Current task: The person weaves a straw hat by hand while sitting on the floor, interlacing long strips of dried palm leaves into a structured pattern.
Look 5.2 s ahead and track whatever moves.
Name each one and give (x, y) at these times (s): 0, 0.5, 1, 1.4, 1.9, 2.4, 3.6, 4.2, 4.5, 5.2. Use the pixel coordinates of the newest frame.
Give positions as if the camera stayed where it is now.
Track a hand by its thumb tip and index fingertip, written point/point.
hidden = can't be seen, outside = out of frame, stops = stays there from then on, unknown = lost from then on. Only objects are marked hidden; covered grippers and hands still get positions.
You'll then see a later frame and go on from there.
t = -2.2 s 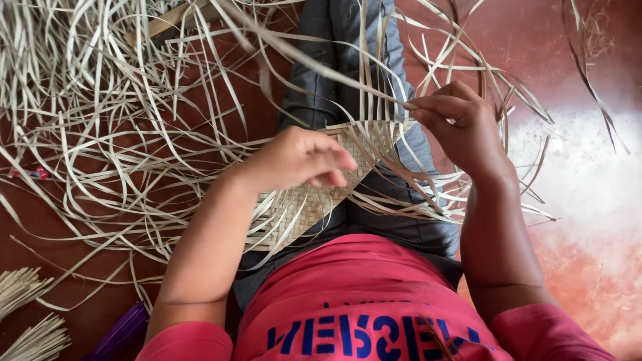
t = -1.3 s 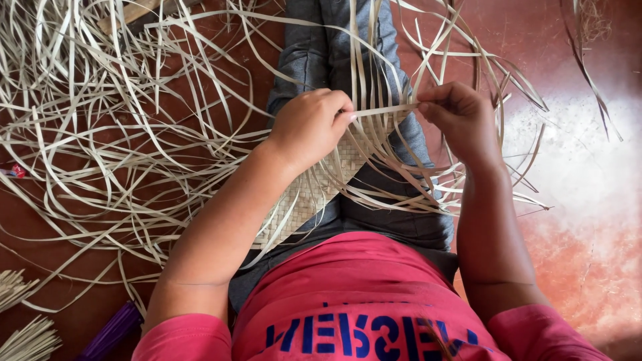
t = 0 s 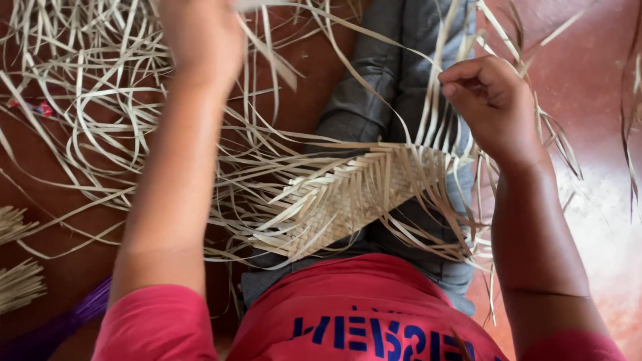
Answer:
long dried palm-leaf strip: (386, 40) (362, 33) outside (325, 5) (383, 61) (328, 3) (346, 12) (425, 99) (403, 52) (443, 102)
left hand: (237, 22)/(250, 24) (300, 55)/(313, 45) outside (323, 27)/(316, 38) (362, 131)/(359, 139) (346, 10)/(326, 20) outside/(207, 29) (381, 85)/(367, 107) outside (408, 83)/(406, 95)
right hand: (448, 85)/(444, 78) (341, 108)/(353, 91) (366, 62)/(377, 52) (323, 37)/(317, 11) outside (357, 45)/(336, 44) outside/(632, 154) (509, 125)/(483, 125) (592, 146)/(572, 134) (505, 124)/(482, 124)

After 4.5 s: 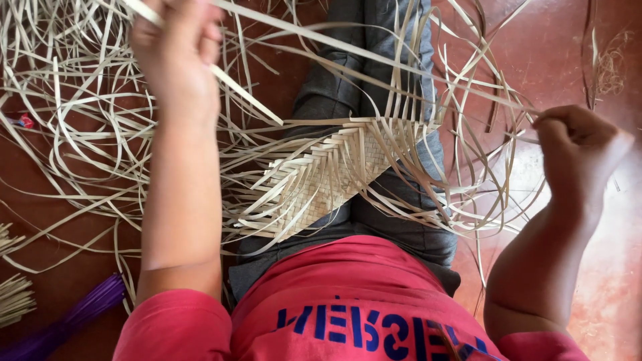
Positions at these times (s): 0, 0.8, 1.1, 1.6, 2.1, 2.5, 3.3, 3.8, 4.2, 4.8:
long dried palm-leaf strip: (371, 55) (412, 98) (510, 79) (481, 87) (495, 112) (465, 106) (409, 86) (377, 49) (418, 83) (388, 97)
left hand: outside/(198, 9) (376, 82)/(376, 93) outside (481, 102)/(471, 109) (471, 118)/(462, 129) (392, 113)/(384, 124) (361, 73)/(360, 82) outside/(260, 17) (410, 95)/(400, 92) (381, 113)/(378, 122)
right hand: (555, 126)/(536, 117) (473, 113)/(452, 115) (535, 115)/(516, 103) (492, 81)/(491, 75) (538, 122)/(544, 89) (561, 107)/(549, 105) (460, 110)/(455, 105) (472, 97)/(467, 102) (423, 91)/(421, 94) (398, 111)/(407, 124)

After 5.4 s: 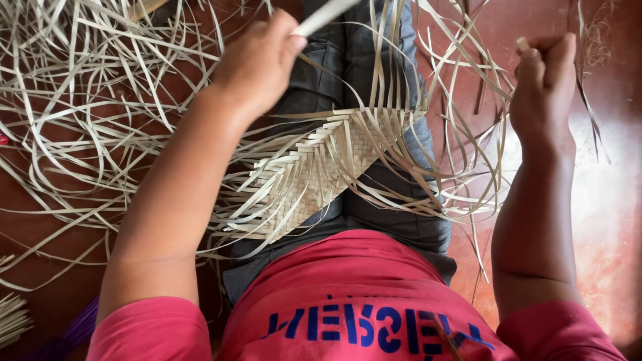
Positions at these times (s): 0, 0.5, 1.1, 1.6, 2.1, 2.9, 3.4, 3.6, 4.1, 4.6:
partly woven palm-leaf hat piece: (319, 166) (327, 174) (330, 176) (331, 178) (338, 171) (330, 171) (337, 179) (339, 183) (335, 187) (334, 189)
long dried palm-leaf strip: (321, 20) (423, 94) (418, 111) (413, 116) (410, 99) (393, 109) (421, 83) (429, 101) (426, 102) (423, 115)
left hand: (299, 39)/(293, 45) (393, 104)/(391, 107) (395, 108)/(409, 114) (401, 112)/(396, 118) (382, 89)/(379, 101) (360, 110)/(354, 114) (398, 92)/(411, 77) (391, 104)/(422, 94) (406, 113)/(419, 76) (403, 114)/(407, 63)
right hand: (528, 51)/(531, 54) (445, 106)/(451, 87) (436, 120)/(430, 94) (421, 121)/(429, 111) (421, 116)/(425, 113) (414, 120)/(423, 112) (421, 116)/(423, 111) (419, 118)/(422, 111) (419, 109)/(421, 110) (416, 117)/(432, 121)

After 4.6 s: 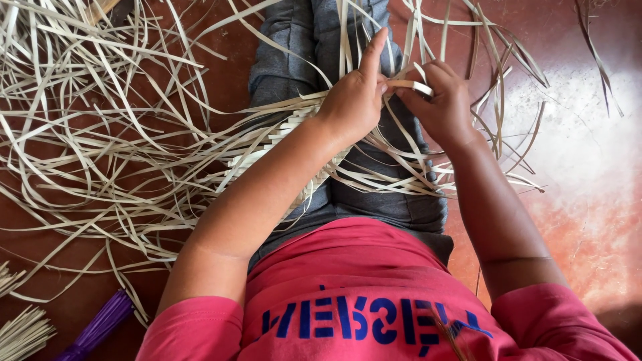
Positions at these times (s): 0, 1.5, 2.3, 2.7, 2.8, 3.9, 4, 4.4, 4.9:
partly woven palm-leaf hat piece: (319, 174) (321, 171) (310, 157) (306, 157) stops
long dried palm-leaf strip: (406, 84) (406, 78) (373, 76) (366, 76) (366, 76) (367, 82) (366, 83) (367, 85) (346, 89)
left hand: (384, 86)/(381, 28) (378, 89)/(397, 77) (336, 69)/(338, 80) (315, 71)/(333, 75) (316, 74)/(333, 73) (327, 84)/(329, 93) (336, 85)/(325, 100) (332, 91)/(329, 99) (336, 87)/(332, 96)
right hand: (399, 88)/(417, 91) (420, 91)/(428, 91) (406, 82)/(398, 74) (398, 83)/(396, 61) (399, 81)/(402, 67) (398, 81)/(404, 94) (398, 81)/(402, 91) (401, 83)/(414, 90) (351, 79)/(350, 75)

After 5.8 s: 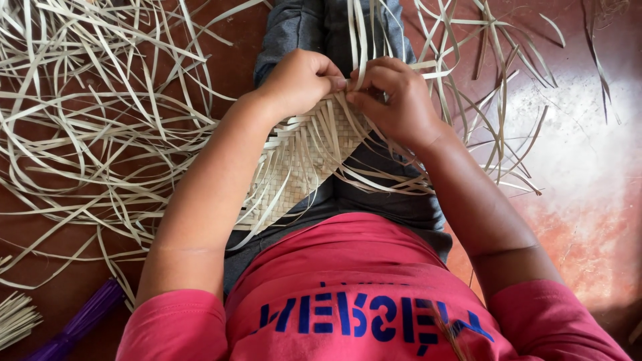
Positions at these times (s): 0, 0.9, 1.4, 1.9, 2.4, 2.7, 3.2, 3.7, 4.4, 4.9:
long dried palm-leaf strip: (349, 84) (392, 83) (366, 77) (371, 75) (377, 74) (373, 82) hidden hidden (362, 83) (397, 75)
left hand: (345, 83)/(344, 88) (350, 82)/(336, 95) (354, 77)/(351, 77) (357, 80)/(355, 80) (362, 73)/(351, 86) (364, 80)/(359, 84) (362, 77)/(362, 81) (355, 76)/(358, 94) (357, 83)/(356, 91) (363, 78)/(339, 90)
right hand: (352, 95)/(362, 95) (363, 118)/(380, 119) (375, 65)/(368, 70) (373, 65)/(375, 74) (396, 44)/(380, 41) (380, 64)/(371, 67) (363, 68)/(378, 65) (367, 68)/(380, 66) (354, 106)/(357, 93) (360, 111)/(385, 122)

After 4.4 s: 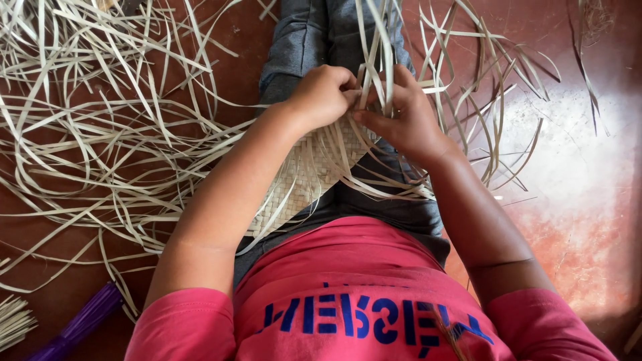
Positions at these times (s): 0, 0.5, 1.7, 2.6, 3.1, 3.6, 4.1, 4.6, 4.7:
long dried palm-leaf strip: (363, 93) (397, 87) (379, 92) hidden hidden hidden hidden hidden hidden
left hand: (358, 93)/(357, 101) (364, 88)/(341, 100) (359, 94)/(353, 98) (367, 88)/(356, 99) (373, 75)/(369, 76) (373, 85)/(362, 89) (375, 92)/(367, 92) (370, 89)/(374, 103) (373, 84)/(362, 100)
right hand: (356, 115)/(358, 103) (361, 120)/(385, 131) (378, 67)/(394, 85) (375, 112)/(382, 112) (379, 109)/(404, 110) (386, 71)/(379, 79) (391, 79)/(385, 86) (377, 110)/(384, 113) (373, 117)/(376, 105)

